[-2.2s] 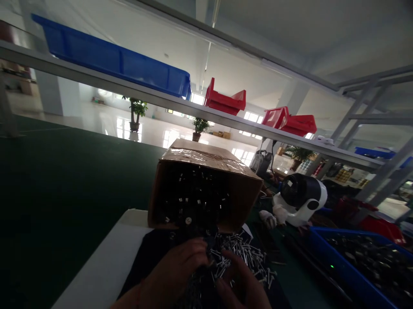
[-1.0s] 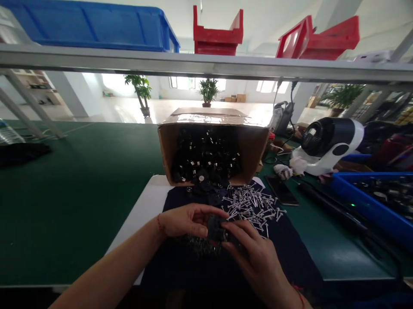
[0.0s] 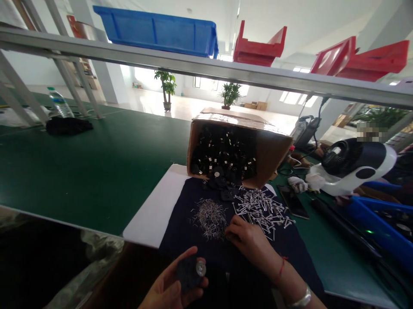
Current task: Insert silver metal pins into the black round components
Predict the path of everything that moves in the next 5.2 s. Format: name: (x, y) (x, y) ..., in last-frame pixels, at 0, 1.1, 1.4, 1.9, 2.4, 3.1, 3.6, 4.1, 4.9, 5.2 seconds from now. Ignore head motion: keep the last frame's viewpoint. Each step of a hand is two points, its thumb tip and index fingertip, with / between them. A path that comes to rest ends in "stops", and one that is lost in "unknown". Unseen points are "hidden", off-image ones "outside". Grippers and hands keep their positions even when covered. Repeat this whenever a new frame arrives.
black round component with silver cap: (191, 272) (198, 272) (200, 271) (211, 266) (224, 272) (224, 285) (226, 288) (233, 273) (228, 244) (238, 247)
silver metal pin: hidden hidden hidden hidden hidden hidden hidden hidden (259, 236) (252, 246)
small brown-handled screwdriver: hidden hidden hidden (252, 254) hidden hidden hidden (300, 304) (276, 258) (270, 247)
left hand: (182, 281)/(192, 251) (192, 280)/(199, 250) (192, 279)/(200, 249) (206, 287)/(208, 246) (224, 308)/(221, 252) outside/(224, 260) outside/(221, 261) (247, 299)/(243, 281) (243, 259)/(237, 249) (248, 257)/(243, 244)
right hand: (233, 234)/(226, 238) (232, 234)/(229, 234) (231, 235)/(226, 232) (239, 248)/(233, 248) unknown

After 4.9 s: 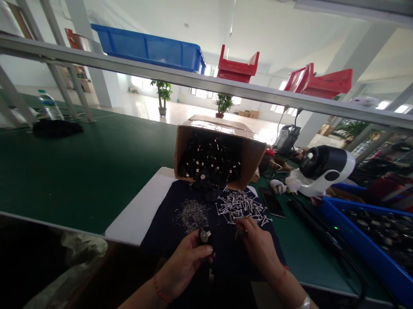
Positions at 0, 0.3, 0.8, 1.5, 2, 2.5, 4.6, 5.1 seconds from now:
black round component with silver cap: (205, 238) (213, 240) (212, 241) (210, 229) (215, 230) (219, 231) hidden hidden
silver metal pin: (237, 233) (227, 240) (225, 240) hidden hidden hidden hidden hidden
small brown-handled screwdriver: (246, 249) (243, 240) (240, 240) (230, 246) (261, 236) (243, 225) (211, 231) (213, 229)
left hand: (215, 250)/(213, 242) (220, 248)/(218, 238) (221, 252)/(218, 241) (216, 242)/(215, 235) (215, 244)/(217, 238) (219, 245)/(223, 240) unknown
right hand: (242, 225)/(235, 225) (233, 231)/(229, 230) (231, 231)/(227, 232) (222, 241)/(216, 241) (248, 226)/(239, 245) (245, 208)/(235, 232) (221, 231)/(210, 231) (233, 231)/(221, 225)

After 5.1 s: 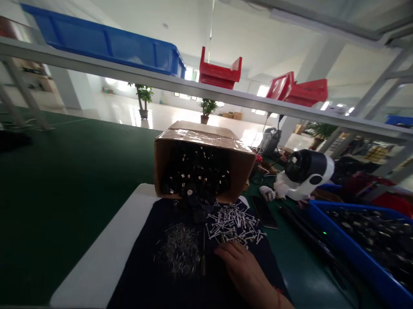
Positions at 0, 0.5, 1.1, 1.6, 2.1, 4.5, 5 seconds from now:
black round component with silver cap: (200, 215) (200, 215) (204, 222) (191, 255) outside (197, 300) (195, 300)
right hand: (226, 259)/(212, 253) (213, 262)/(204, 261) (254, 256)/(250, 247) unknown

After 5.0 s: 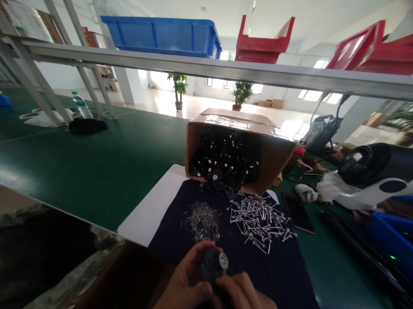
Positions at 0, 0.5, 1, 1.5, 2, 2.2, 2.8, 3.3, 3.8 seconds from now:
black round component with silver cap: (214, 264) (222, 262) (217, 251) (224, 251) (224, 252) (223, 253) (223, 247) (227, 249) (227, 249)
small brown-handled screwdriver: hidden (284, 289) (249, 245) (266, 262) (262, 261) (260, 263) (261, 254) (262, 247) (260, 247)
left hand: (208, 290)/(212, 246) (237, 283)/(232, 274) (229, 263)/(222, 257) (233, 263)/(232, 253) (232, 265)/(232, 252) (230, 267)/(230, 257) (223, 267)/(227, 249) (227, 269)/(231, 254) (230, 268)/(233, 255)

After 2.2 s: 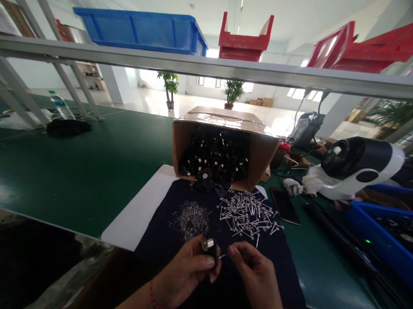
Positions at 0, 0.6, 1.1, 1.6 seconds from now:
small brown-handled screwdriver: (247, 257) (247, 248) (248, 241) (246, 241)
right hand: (229, 245)/(227, 255) (224, 257)/(221, 263) (243, 224)/(232, 252) (234, 226)/(228, 250)

